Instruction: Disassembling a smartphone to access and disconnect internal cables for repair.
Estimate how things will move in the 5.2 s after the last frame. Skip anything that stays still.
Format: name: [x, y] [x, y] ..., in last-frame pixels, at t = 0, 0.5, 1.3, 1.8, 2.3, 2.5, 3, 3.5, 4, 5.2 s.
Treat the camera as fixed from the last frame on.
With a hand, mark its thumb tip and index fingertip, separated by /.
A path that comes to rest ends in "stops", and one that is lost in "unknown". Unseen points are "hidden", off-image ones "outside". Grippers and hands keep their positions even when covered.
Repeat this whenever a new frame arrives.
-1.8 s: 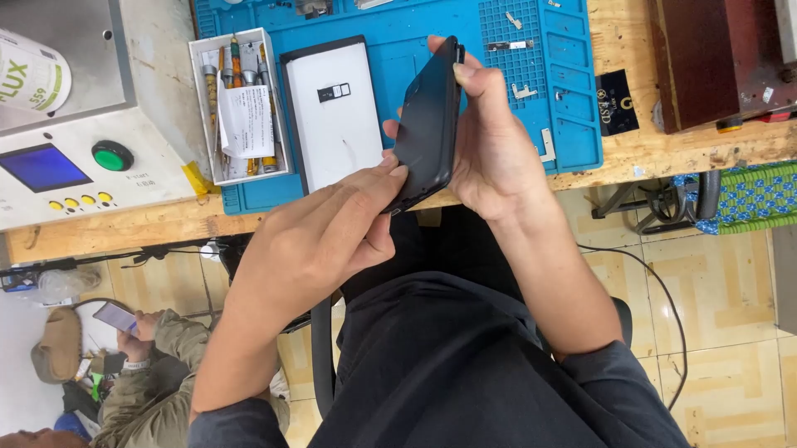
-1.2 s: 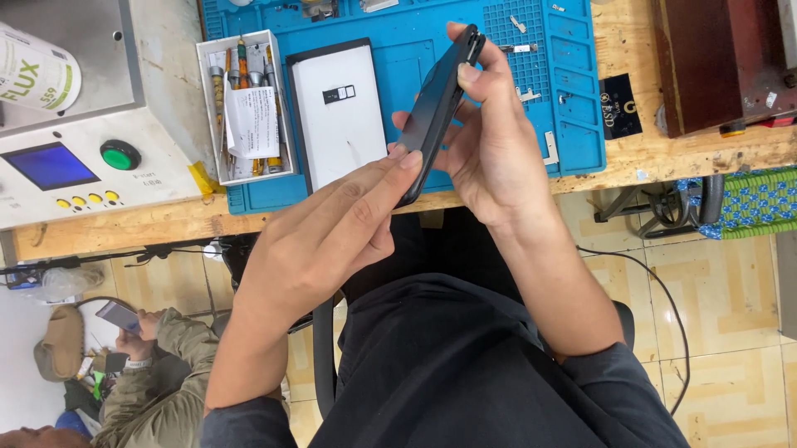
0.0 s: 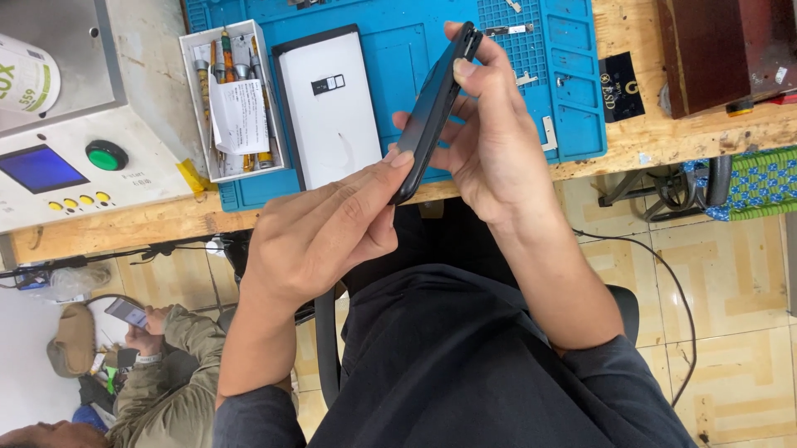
black smartphone: [431, 113] [431, 112] [431, 106] [423, 111] [419, 112] [419, 114] [422, 118] [422, 123] [418, 123] [411, 114]
left hand: [384, 194]/[400, 161] [379, 201]/[392, 162] [369, 193]/[386, 157] [371, 197]/[379, 153] [355, 195]/[364, 170] [355, 196]/[363, 168] [353, 198]/[373, 168] [360, 201]/[376, 174] [362, 215]/[362, 188] [389, 227]/[378, 200]
right hand: [461, 66]/[450, 35] [463, 63]/[448, 32] [456, 66]/[455, 24] [443, 72]/[449, 38] [445, 74]/[451, 33] [445, 75]/[451, 39] [447, 79]/[452, 64] [452, 79]/[457, 57] [441, 80]/[454, 34] [379, 124]/outside

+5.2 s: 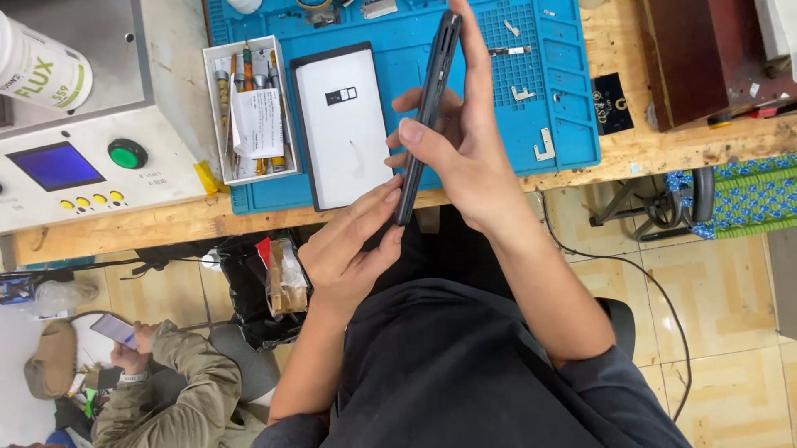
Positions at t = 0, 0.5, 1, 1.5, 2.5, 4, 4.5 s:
black smartphone: [427, 117] [438, 114] [450, 117] [439, 142] [441, 167] [429, 166] [469, 158]
left hand: [403, 223]/[394, 196] [414, 213]/[407, 188] [399, 167]/[373, 133] [423, 190]/[398, 150] [428, 194]/[413, 170] [426, 198]/[406, 180] [451, 245]/[408, 179]
right hand: [399, 125]/[463, 14] [402, 146]/[463, 8] [394, 178]/[497, 59] [392, 173]/[483, 82] [447, 188]/[439, 167] [430, 245]/[452, 158] [423, 197]/[509, 121]

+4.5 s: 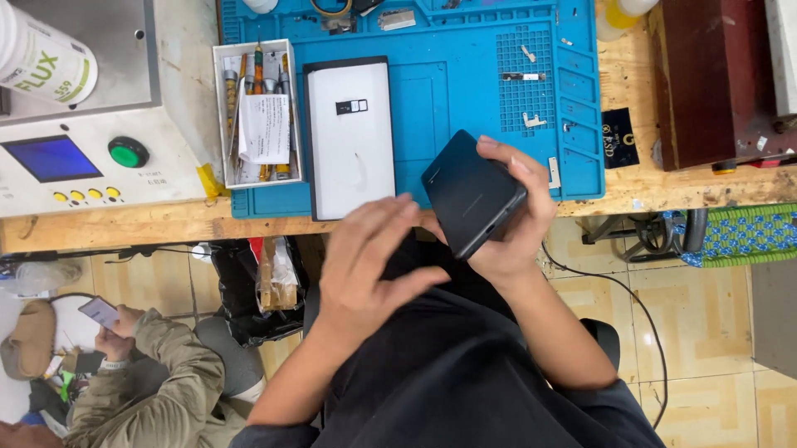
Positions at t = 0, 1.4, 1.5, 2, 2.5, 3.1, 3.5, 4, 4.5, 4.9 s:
black smartphone: [473, 194] [520, 173] [521, 173] [525, 178] [522, 181] [516, 184] [522, 185] [517, 174] [515, 175] [490, 186]
left hand: [449, 276]/[411, 209] [486, 208]/[498, 175] [493, 212]/[500, 178] [502, 223]/[515, 174] [505, 222]/[513, 175] [504, 222]/[513, 171] [503, 218]/[514, 170] [487, 222]/[504, 173] [488, 217]/[494, 171] [491, 180]/[511, 139]
right hand: [424, 226]/[517, 165] [494, 224]/[512, 200] [499, 223]/[513, 209] [502, 215]/[508, 228] [509, 212]/[512, 233] [499, 209]/[521, 234] [487, 234]/[506, 234] [480, 221]/[530, 182] [479, 229]/[518, 190] [459, 228]/[527, 165]

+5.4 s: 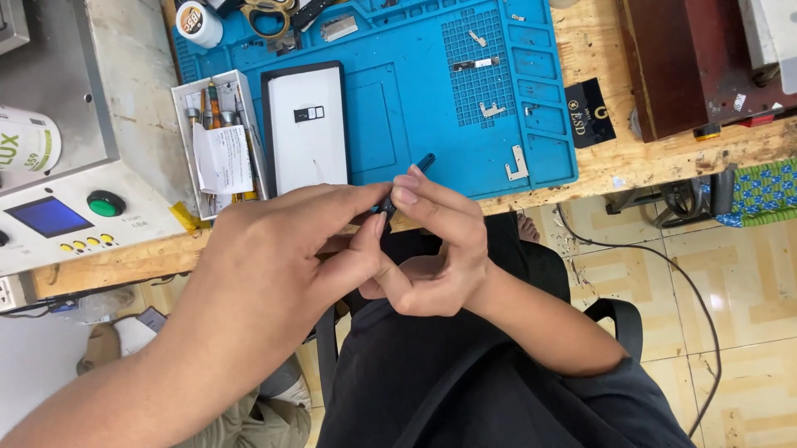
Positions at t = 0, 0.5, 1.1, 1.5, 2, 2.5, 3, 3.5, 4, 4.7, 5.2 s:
black smartphone: [392, 199] [394, 211] [391, 221] [394, 226] [389, 244] [395, 242] [392, 240] [387, 236] [371, 267] [380, 249] [389, 238]
left hand: [383, 229]/[402, 197] [387, 253]/[390, 211] [378, 255]/[369, 251] [383, 256]/[356, 274] [376, 273]/[350, 298] [377, 267]/[332, 311] [373, 269]/[316, 313] [382, 257]/[338, 283] [400, 239]/[355, 251] [361, 273]/[368, 293] [367, 277]/[340, 286]
right hand: [369, 240]/[402, 200] [381, 257]/[404, 223] [386, 265]/[396, 241] [386, 264]/[399, 241] [386, 276]/[396, 267] [390, 280]/[402, 261] [383, 273]/[399, 257] [368, 285]/[433, 286] [362, 283]/[433, 285] [355, 274]/[376, 263] [374, 275]/[421, 233]

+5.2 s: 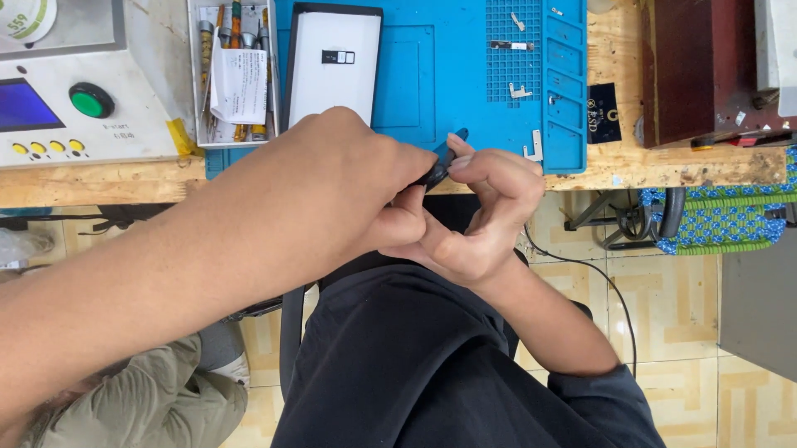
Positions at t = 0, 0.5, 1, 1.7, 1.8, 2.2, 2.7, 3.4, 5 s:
black smartphone: [431, 173] [437, 166] [434, 165] [464, 131] [466, 127] [463, 122] [473, 109] [468, 110] [449, 118]
left hand: [402, 209]/[373, 214] [402, 204]/[378, 209] [425, 211]/[409, 182] [419, 197]/[474, 107] [425, 197]/[498, 65] [441, 185]/[521, 68] [456, 165]/[525, 61] [449, 168]/[524, 76] unknown
right hand: [405, 211]/[464, 173] [408, 207]/[464, 166] [394, 209]/[449, 170] [424, 176]/[467, 132] [424, 185]/[469, 126] [433, 172]/[474, 132] [446, 156]/[492, 116] [454, 158]/[495, 122] [455, 142]/[501, 118]

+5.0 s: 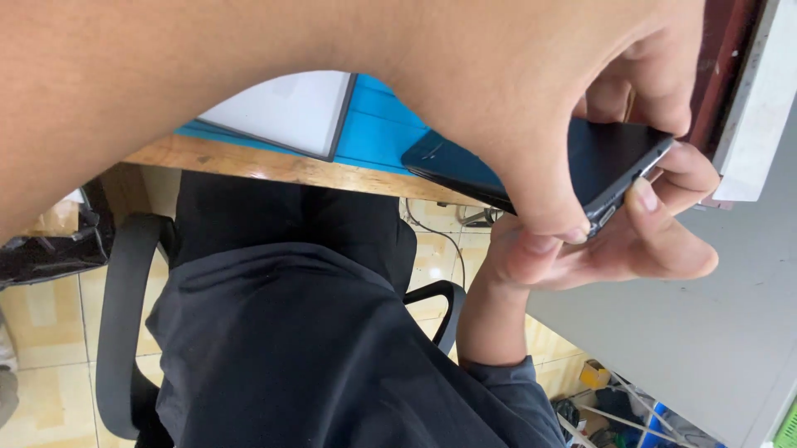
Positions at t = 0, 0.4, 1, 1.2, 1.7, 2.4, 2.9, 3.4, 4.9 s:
black smartphone: [548, 168] [572, 172] [563, 304] [413, 366] outside [367, 418] [361, 413] [373, 408] [363, 383]
right hand: [563, 215]/[638, 204] [569, 228]/[650, 205] [585, 370]/[604, 291] [442, 381]/[424, 341] [367, 435]/[340, 408] [370, 392]/[344, 366] [366, 382]/[335, 358] [379, 377]/[349, 355] [369, 350]/[364, 342]

